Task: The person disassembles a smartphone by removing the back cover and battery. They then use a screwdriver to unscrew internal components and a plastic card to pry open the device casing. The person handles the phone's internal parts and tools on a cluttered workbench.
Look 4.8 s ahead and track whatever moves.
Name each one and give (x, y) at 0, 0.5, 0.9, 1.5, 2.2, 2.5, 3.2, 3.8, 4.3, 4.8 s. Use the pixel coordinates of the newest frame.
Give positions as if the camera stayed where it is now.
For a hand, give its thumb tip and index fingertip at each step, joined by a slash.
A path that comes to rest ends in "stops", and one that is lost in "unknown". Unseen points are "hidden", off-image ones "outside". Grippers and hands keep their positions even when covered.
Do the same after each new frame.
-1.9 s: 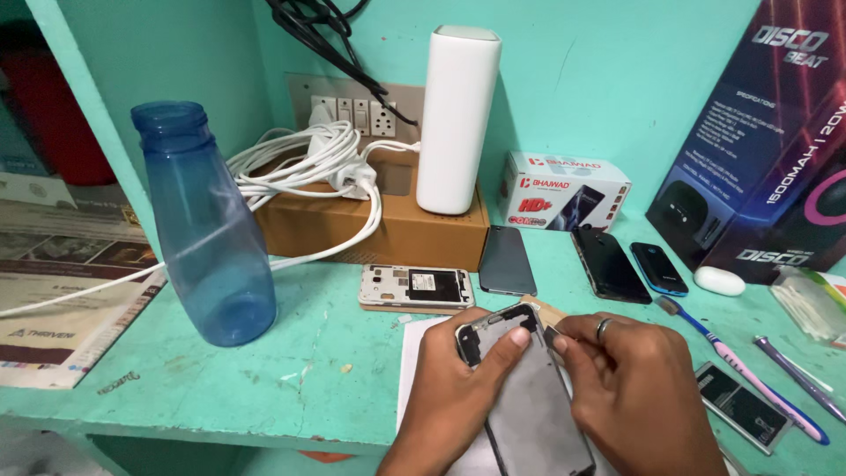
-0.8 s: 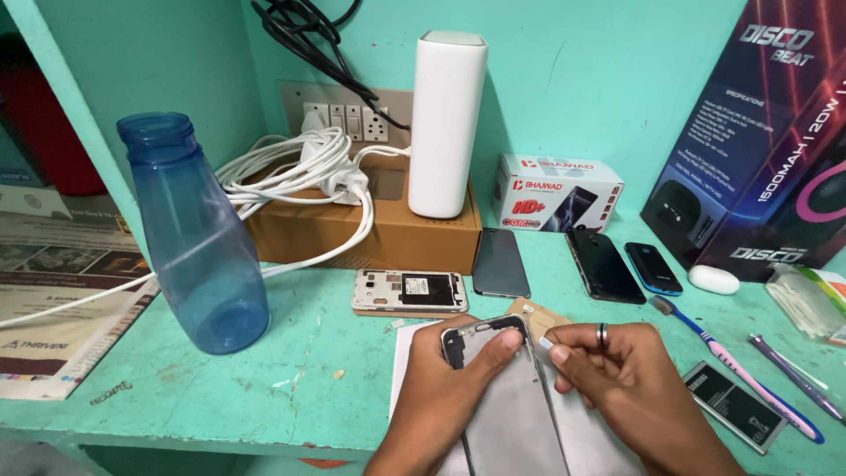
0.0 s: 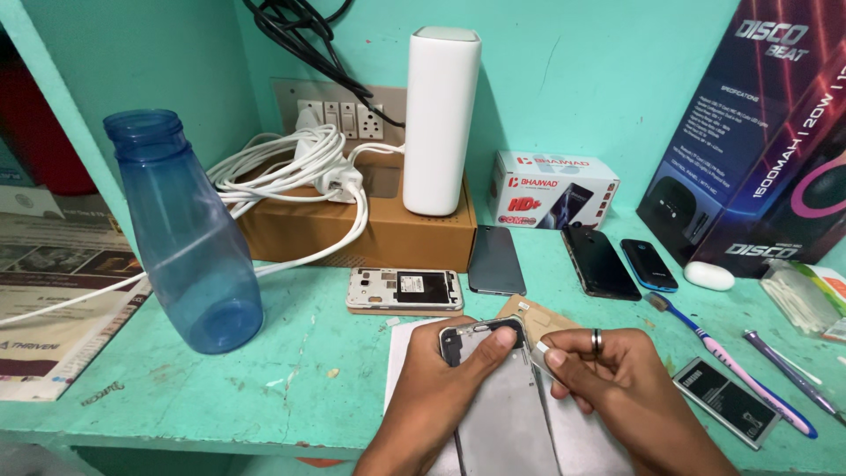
grey phone display panel: (502, 407) (502, 410) (504, 410) (507, 380) (496, 376) (498, 376) (500, 372) (479, 360) (485, 352) (477, 372)
silver phone mid-frame: (502, 410) (502, 413) (503, 413) (506, 383) (496, 378) (498, 378) (499, 374) (478, 362) (481, 354) (475, 373)
small white plastic pry card: (541, 349) (537, 356) (534, 348) (536, 335) (543, 353) (545, 356) (569, 319) hidden hidden hidden
left hand: (510, 334)/(506, 343) (512, 332)/(504, 348) (523, 350)/(512, 340) (522, 345)/(497, 320) (545, 406)/(502, 322) (547, 408)/(506, 323) (543, 403)/(502, 319) (505, 332)/(430, 305) (433, 305)/(430, 323) (397, 329)/(415, 360)
right hand: (543, 352)/(539, 359) (539, 355)/(536, 364) (539, 356)/(547, 365) (538, 333)/(539, 337) (543, 346)/(541, 354) (548, 352)/(546, 362) (574, 324)/(573, 337) (547, 378)/(550, 350) (489, 424)/(529, 352) (508, 375)/(514, 342)

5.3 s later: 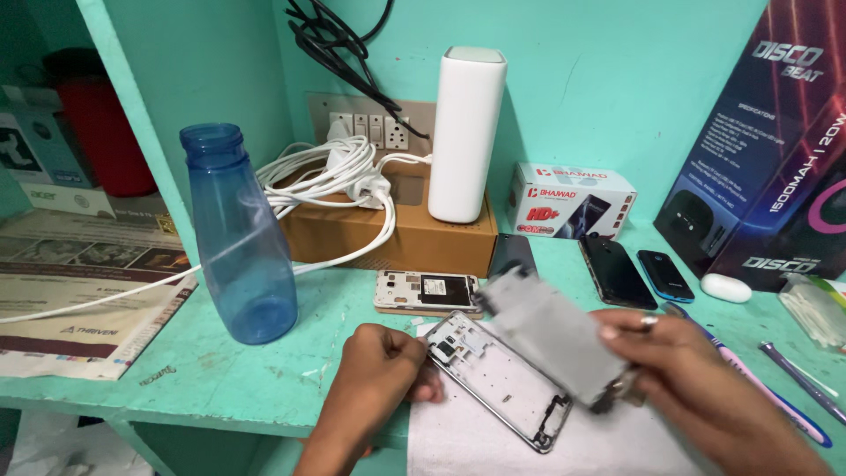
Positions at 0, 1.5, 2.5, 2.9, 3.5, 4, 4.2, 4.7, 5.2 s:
grey phone display panel: (555, 337) (637, 398) stops
silver phone mid-frame: (496, 381) (470, 372) (473, 360) (472, 363) (470, 370) (462, 369) (470, 374) stops
left hand: (422, 342)/(433, 374) (388, 341)/(395, 358) (401, 344)/(406, 363) (399, 351)/(403, 375) (396, 343)/(397, 377) (387, 344)/(389, 377) (393, 352)/(395, 383) (406, 375)/(391, 406) (415, 373)/(403, 406)
right hand: (612, 336)/(604, 328) (675, 393)/(670, 379) (441, 386)/(430, 368) (446, 386)/(430, 365) (585, 402)/(578, 393) (520, 395)/(515, 384) (516, 401)/(518, 392) (477, 346)/(485, 343) (469, 344)/(478, 337)

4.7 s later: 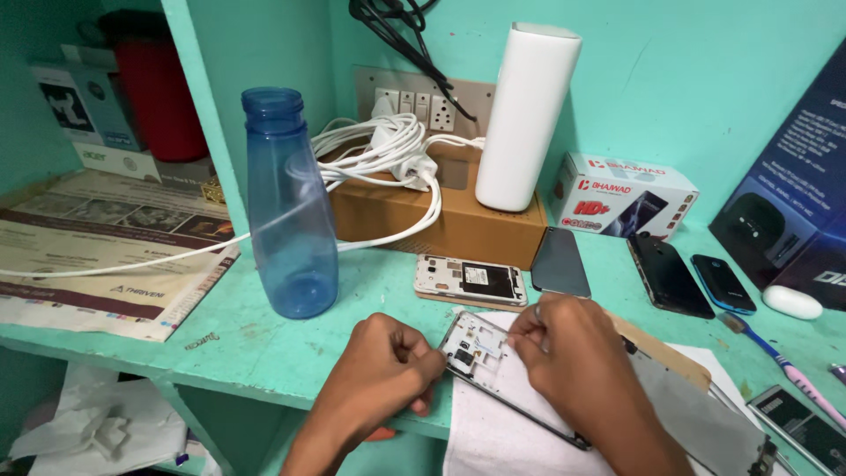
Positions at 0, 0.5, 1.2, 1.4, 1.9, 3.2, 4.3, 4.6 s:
grey phone display panel: (694, 416) (694, 416) (694, 416) (694, 416) hidden (665, 402) (677, 412) (677, 412)
silver phone mid-frame: (506, 374) (502, 371) (515, 376) (514, 377) (527, 379) (521, 377) (503, 360) (503, 361)
right hand: (511, 341)/(520, 339) (503, 338)/(513, 332) (503, 335)/(514, 327) (507, 331)/(513, 328) (574, 331)/(578, 325) (662, 413)/(682, 364) (492, 404)/(487, 380) (490, 405)/(477, 374)

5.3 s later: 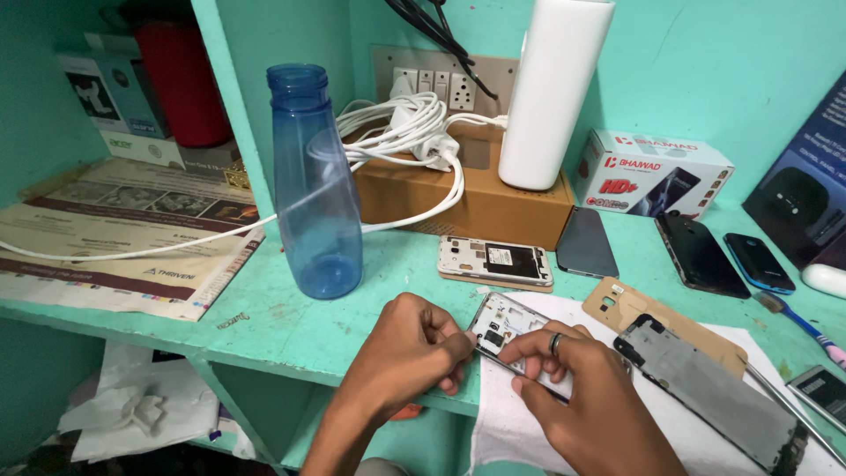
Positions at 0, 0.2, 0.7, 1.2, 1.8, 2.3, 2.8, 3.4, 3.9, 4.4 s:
grey phone display panel: (709, 393) (709, 393) (699, 383) (697, 379) (712, 391) stops
silver phone mid-frame: (531, 341) (531, 342) (553, 361) (553, 362) (547, 349) (558, 340) (548, 345) stops
left hand: (467, 344)/(457, 369) (466, 343)/(456, 369) (473, 343)/(463, 368) (472, 343)/(464, 369) (481, 346)/(455, 377) (480, 348)/(460, 375) (474, 369)/(491, 361) (473, 373)/(503, 368) (471, 374)/(500, 365) (467, 375)/(490, 366)
right hand: (514, 386)/(505, 362) (515, 390)/(504, 363) (700, 397)/(712, 357) (679, 400)/(695, 358) (514, 381)/(508, 364) (527, 388)/(522, 372) (532, 387)/(528, 378) (526, 383)/(519, 375) stops

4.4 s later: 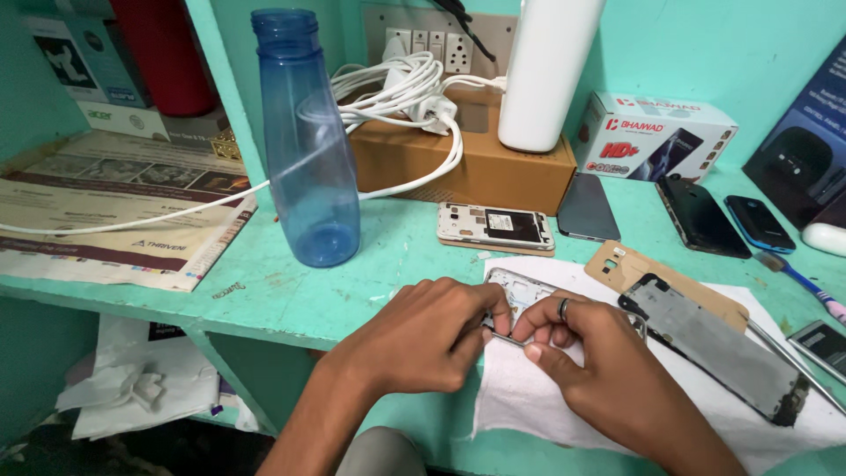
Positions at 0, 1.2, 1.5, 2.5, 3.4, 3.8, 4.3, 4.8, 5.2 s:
grey phone display panel: (713, 348) (713, 348) (698, 340) (660, 295) (571, 316) (569, 317) (556, 317) (552, 320) (550, 322)
silver phone mid-frame: (549, 311) (556, 333) (552, 333) (554, 334) (541, 340) (540, 340) (540, 340) (546, 327) (544, 328)
left hand: (469, 341)/(492, 331) (473, 339)/(492, 321) (456, 295)/(465, 278) (463, 307)/(459, 315) (470, 309)/(464, 315) (464, 311)/(455, 321) (464, 314)/(461, 317) stops
right hand: (525, 352)/(523, 343) (616, 351)/(623, 316) (683, 383)/(714, 337) (671, 320)/(696, 286) (573, 352)/(629, 308) (575, 358)/(632, 322) (563, 371)/(588, 315) (565, 370)/(624, 336) (564, 370)/(618, 338)

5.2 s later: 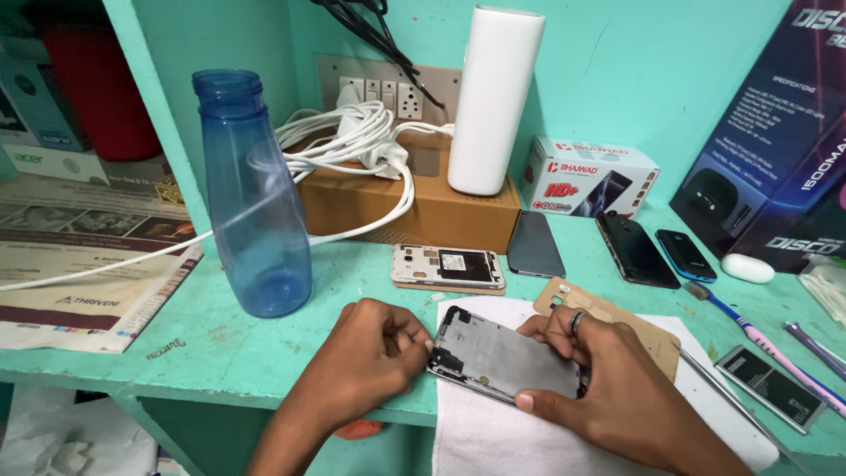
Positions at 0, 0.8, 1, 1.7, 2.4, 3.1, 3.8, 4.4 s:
grey phone display panel: (506, 358) (503, 361) (505, 362) (503, 364) (512, 354) (512, 367) (515, 380) (514, 379)
silver phone mid-frame: (502, 364) (501, 365) (503, 366) (500, 368) (509, 357) (509, 371) (512, 383) (511, 382)
left hand: (423, 352)/(422, 360) (422, 352)/(416, 364) (430, 347)/(428, 356) (434, 359)/(414, 364) (455, 334)/(440, 337) (448, 336)/(432, 359) (456, 317)/(435, 352) (448, 317)/(425, 351)
right hand: (524, 405)/(571, 369) (522, 406)/(564, 384) (516, 402)/(558, 381) (522, 402)/(564, 400) (533, 396)/(530, 338) (515, 370)/(506, 328) (477, 330)/(475, 326) (457, 312)/(466, 325)

